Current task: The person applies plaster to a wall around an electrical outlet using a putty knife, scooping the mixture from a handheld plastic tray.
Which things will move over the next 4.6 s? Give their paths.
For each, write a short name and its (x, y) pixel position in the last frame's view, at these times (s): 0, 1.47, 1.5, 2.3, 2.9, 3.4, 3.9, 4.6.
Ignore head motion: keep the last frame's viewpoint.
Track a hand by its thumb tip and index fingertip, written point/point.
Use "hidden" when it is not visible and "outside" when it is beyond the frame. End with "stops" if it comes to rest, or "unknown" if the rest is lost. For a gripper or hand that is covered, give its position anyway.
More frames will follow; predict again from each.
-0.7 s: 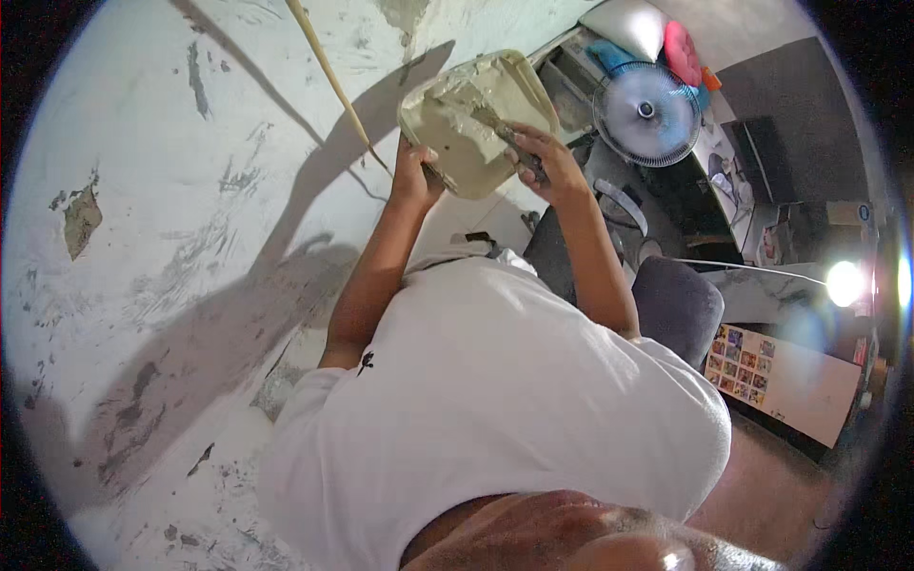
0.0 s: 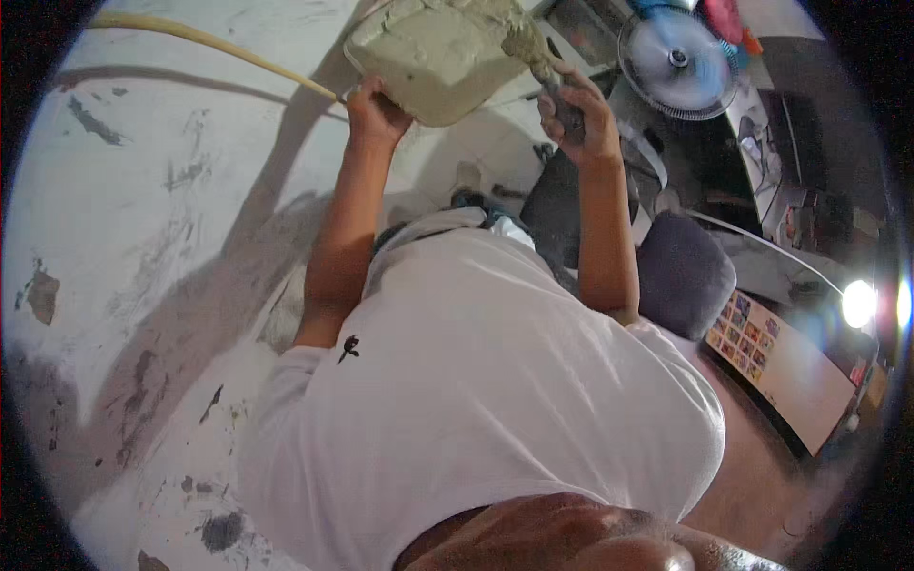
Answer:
beige plastic plaster tray: (440, 54) (449, 33) (450, 34) (437, 40) (472, 41) (479, 37) (425, 40) (470, 35)
putty knife with gray handle: (546, 74) outside outside hidden hidden hidden hidden hidden
left hand: (376, 67)/(391, 46) (387, 56)/(402, 25) (386, 56)/(402, 24) (383, 57)/(402, 30) (397, 55)/(402, 62) (385, 63)/(387, 68) (396, 66)/(411, 36) (396, 57)/(400, 59)
right hand: (571, 87)/(549, 59) (695, 52)/outside (698, 53)/outside unknown

